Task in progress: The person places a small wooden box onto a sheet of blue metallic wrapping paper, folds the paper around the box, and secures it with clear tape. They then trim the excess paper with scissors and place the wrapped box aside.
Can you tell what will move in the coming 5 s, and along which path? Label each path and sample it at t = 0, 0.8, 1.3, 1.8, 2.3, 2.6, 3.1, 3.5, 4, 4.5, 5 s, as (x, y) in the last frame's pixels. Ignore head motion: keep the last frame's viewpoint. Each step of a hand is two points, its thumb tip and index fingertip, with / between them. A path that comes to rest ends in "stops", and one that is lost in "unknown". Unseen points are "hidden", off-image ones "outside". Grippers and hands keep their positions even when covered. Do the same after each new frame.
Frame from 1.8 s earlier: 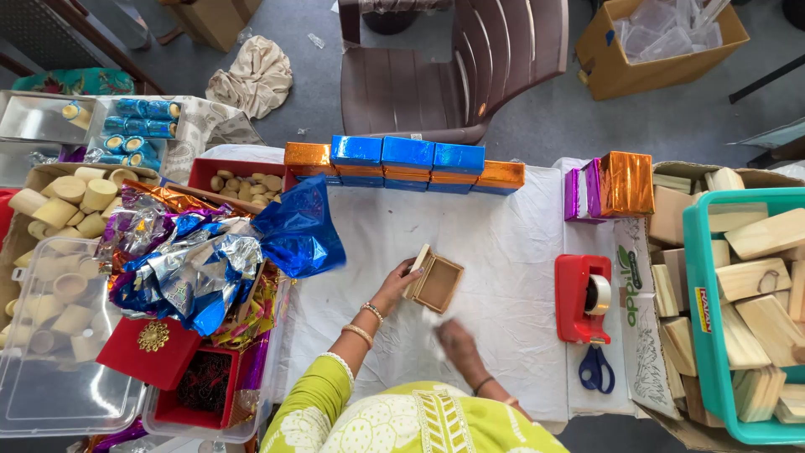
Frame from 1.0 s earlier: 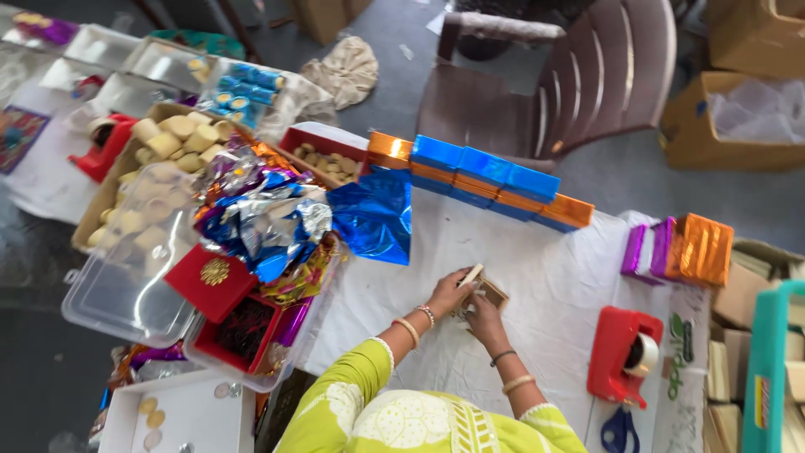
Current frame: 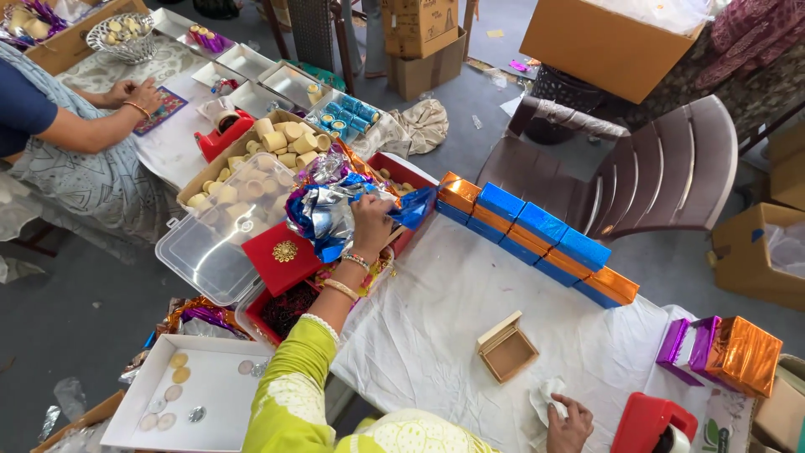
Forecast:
small white cloth: (547, 400) hidden hidden hidden hidden hidden hidden hidden (527, 390) stops
blue metallic wrapping sheet: (413, 208) (437, 217) (436, 191) (454, 188) (470, 183) (469, 202) (453, 226) (485, 220) (485, 311) (474, 320) (454, 296)
left hand: (389, 217)/(396, 207) (364, 275)/(364, 250) (364, 271)/(364, 265) (361, 275)/(360, 265) (362, 276)/(361, 263) (363, 279)/(364, 256) (399, 226)/(402, 207) (396, 224)/(396, 209) (438, 273)/(445, 248) (436, 312)/(452, 286) (415, 322)/(437, 321)
right hand: (549, 405)/(555, 394) (439, 243)/(413, 217) (434, 210)/(424, 207) (458, 201)/(451, 196) (482, 198)/(475, 192) (485, 223)/(468, 215) (464, 255)/(456, 246) (501, 248)/(509, 247) (505, 313)/(500, 306) (524, 336)/(528, 332) (514, 319)/(510, 314)

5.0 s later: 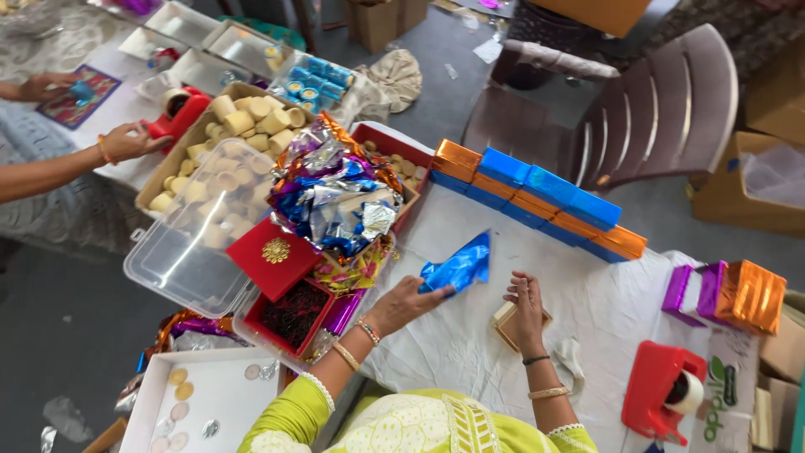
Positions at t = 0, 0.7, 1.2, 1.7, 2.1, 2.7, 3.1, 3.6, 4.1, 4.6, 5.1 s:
blue metallic wrapping sheet: (458, 267) (423, 276) (426, 278) (425, 273) (428, 272) stops
cardboard tray of colorful foil scraps: (336, 191) (336, 191) (336, 191) (336, 191) (336, 188) (354, 186) (347, 208) (287, 248) (177, 379) (175, 402) (205, 395)
left hand: (421, 299)/(444, 295) (392, 331)/(420, 325) (385, 333)/(398, 317) (345, 269)/(336, 265) (337, 240)/(330, 242) (346, 244)/(318, 224) (341, 273)/(316, 251) (287, 319)/(252, 300) (212, 446)/(180, 436) (215, 452)/outside (258, 437)/(244, 442)
right hand: (520, 280)/(514, 275) (435, 323)/(430, 295) (434, 323)/(432, 298) (431, 321)/(433, 294) (431, 319)/(433, 291) (434, 316)/(435, 289) stops

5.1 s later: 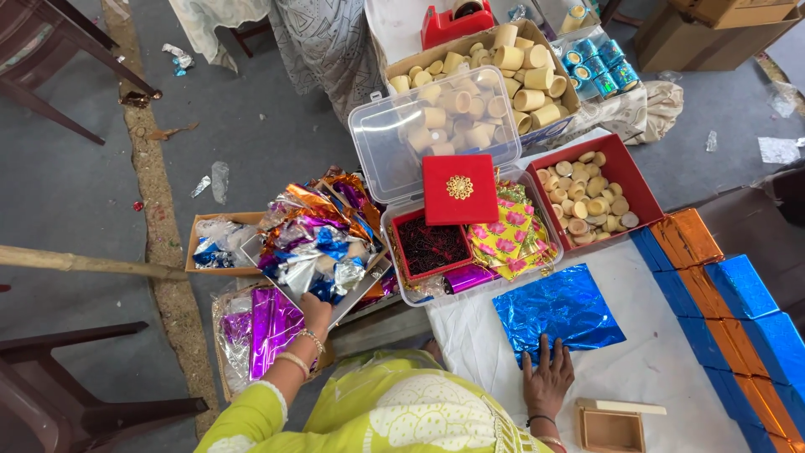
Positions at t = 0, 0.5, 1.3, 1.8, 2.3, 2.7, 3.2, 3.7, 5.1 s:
small hinged wooden box: (613, 428) (613, 428) (613, 428) (613, 428) (613, 428) (613, 428) (610, 426) (611, 410) (620, 377)
blue metallic wrapping sheet: (557, 313) (565, 313) (576, 323) (587, 343) (603, 348) (610, 344) (623, 367) (622, 365) (580, 335)
left hand: (322, 303)/(311, 297) (358, 293)/(354, 273) (418, 284)/(425, 267) (519, 359)/(539, 350) (508, 349)/(529, 323) (486, 364)/(518, 343) (496, 372)/(524, 369) (504, 368)/(523, 380) (470, 373)/(489, 363)
right hand: (524, 353)/(546, 334) (525, 351)/(546, 333) (522, 360)/(543, 342) (511, 384)/(531, 364) (524, 409)/(535, 391) (540, 417)/(541, 412) (560, 440)/(586, 427) (555, 412)/(580, 406) (580, 393)/(584, 380)

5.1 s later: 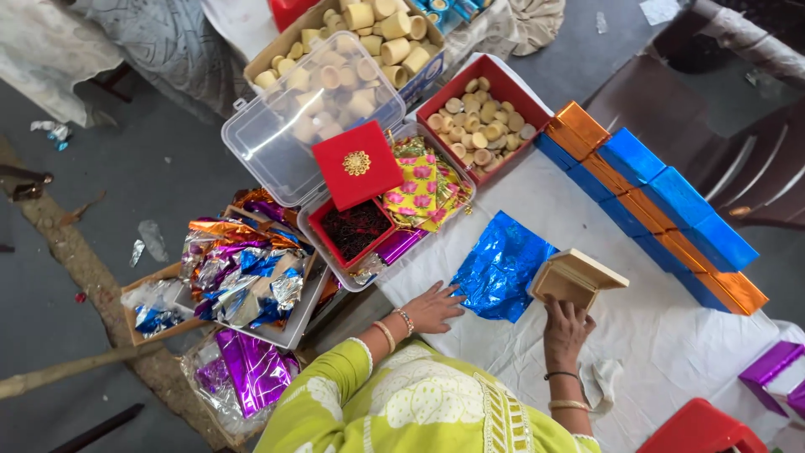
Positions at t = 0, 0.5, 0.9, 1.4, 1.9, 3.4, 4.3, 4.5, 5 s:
blue metallic wrapping sheet: (502, 267) (496, 272) (526, 262) stops
red lid with gold ornament: (356, 165) (356, 165) (356, 165) (356, 165) (356, 165) (356, 165) (356, 165) (368, 177) (384, 159)
left hand: (447, 330)/(461, 314) (437, 326)/(455, 314) (439, 293)/(447, 289) (424, 137)/(430, 124) (421, 140)/(426, 138) (447, 194)/(441, 165) (474, 251)/(484, 239) (399, 213)/(404, 184) (414, 189)/(391, 156)
right hand: (548, 308)/(547, 295) (548, 292)/(553, 279) (537, 302)/(539, 287) (525, 336)/(526, 318) (532, 340)/(533, 327) (548, 327)/(546, 319) (555, 326)/(555, 313) (559, 328)/(560, 314) (551, 329)/(553, 317)

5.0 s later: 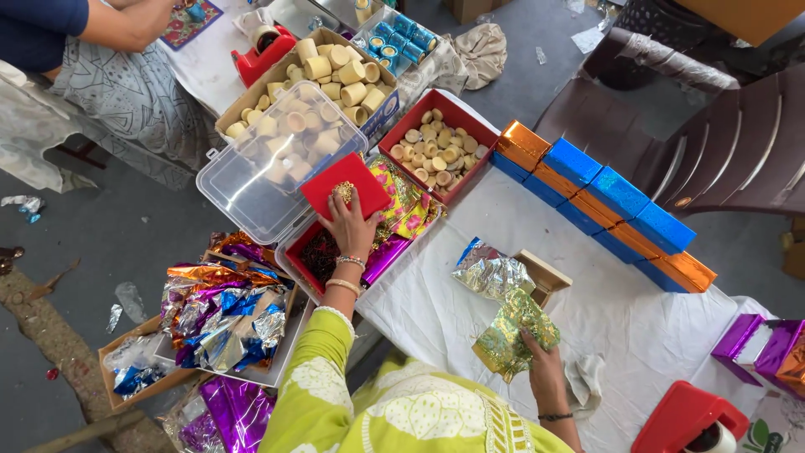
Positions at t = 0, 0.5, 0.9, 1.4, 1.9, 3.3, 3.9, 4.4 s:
gold drawstring pouch: (516, 335) (498, 326) (489, 295) (497, 286) (492, 290) (494, 326) (499, 320) (502, 305)
left hand: (378, 216)/(352, 188) (486, 314)/(484, 280) (474, 284)/(475, 273) (494, 322)/(491, 316) (506, 325)/(495, 323) (368, 263)/(364, 264) (317, 250)/(312, 251) (413, 263)/(419, 254)
right hand: (527, 332)/(528, 320) (507, 328)/(504, 317) (497, 326)/(507, 306) (530, 319)/(525, 303) (513, 319)/(518, 308) (523, 333)/(519, 337) (523, 336)/(520, 323) (516, 324)/(525, 302)

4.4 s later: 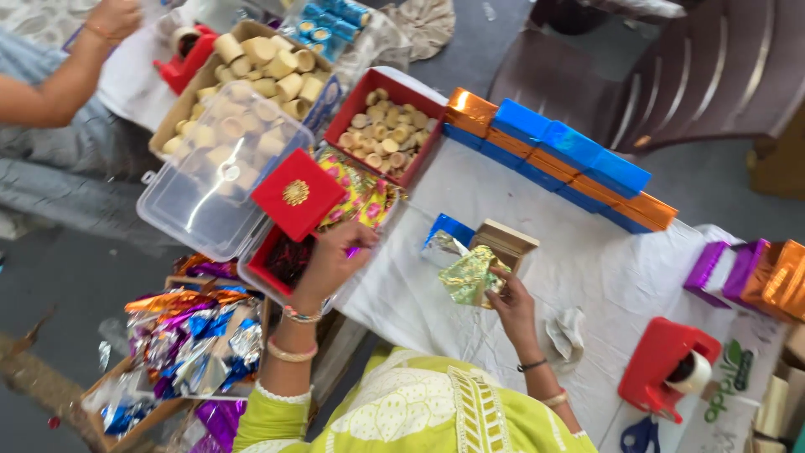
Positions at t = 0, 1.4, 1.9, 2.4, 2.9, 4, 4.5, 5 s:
blue metallic wrapping sheet: (448, 235) (448, 235) (448, 235) (448, 235) (448, 235) (448, 235) (448, 235) (471, 253)
gold drawstring pouch: (472, 276) (487, 288) (490, 272) (489, 298) (489, 290) (514, 263) (478, 315) (506, 305)
left hand: (368, 252)/(372, 242) (484, 284)/(490, 268) (477, 274)/(475, 267) (495, 297)/(492, 284) (482, 287)/(492, 273) (511, 262)/(500, 255) (476, 306)/(477, 301) (460, 251)/(446, 207)
right hand: (488, 292)/(494, 269) (496, 293)/(493, 276) (509, 292)/(511, 288) (510, 300)/(509, 291) (556, 288)/(543, 272) (488, 284)/(484, 280) (484, 313)/(485, 288) (522, 305)/(518, 296)

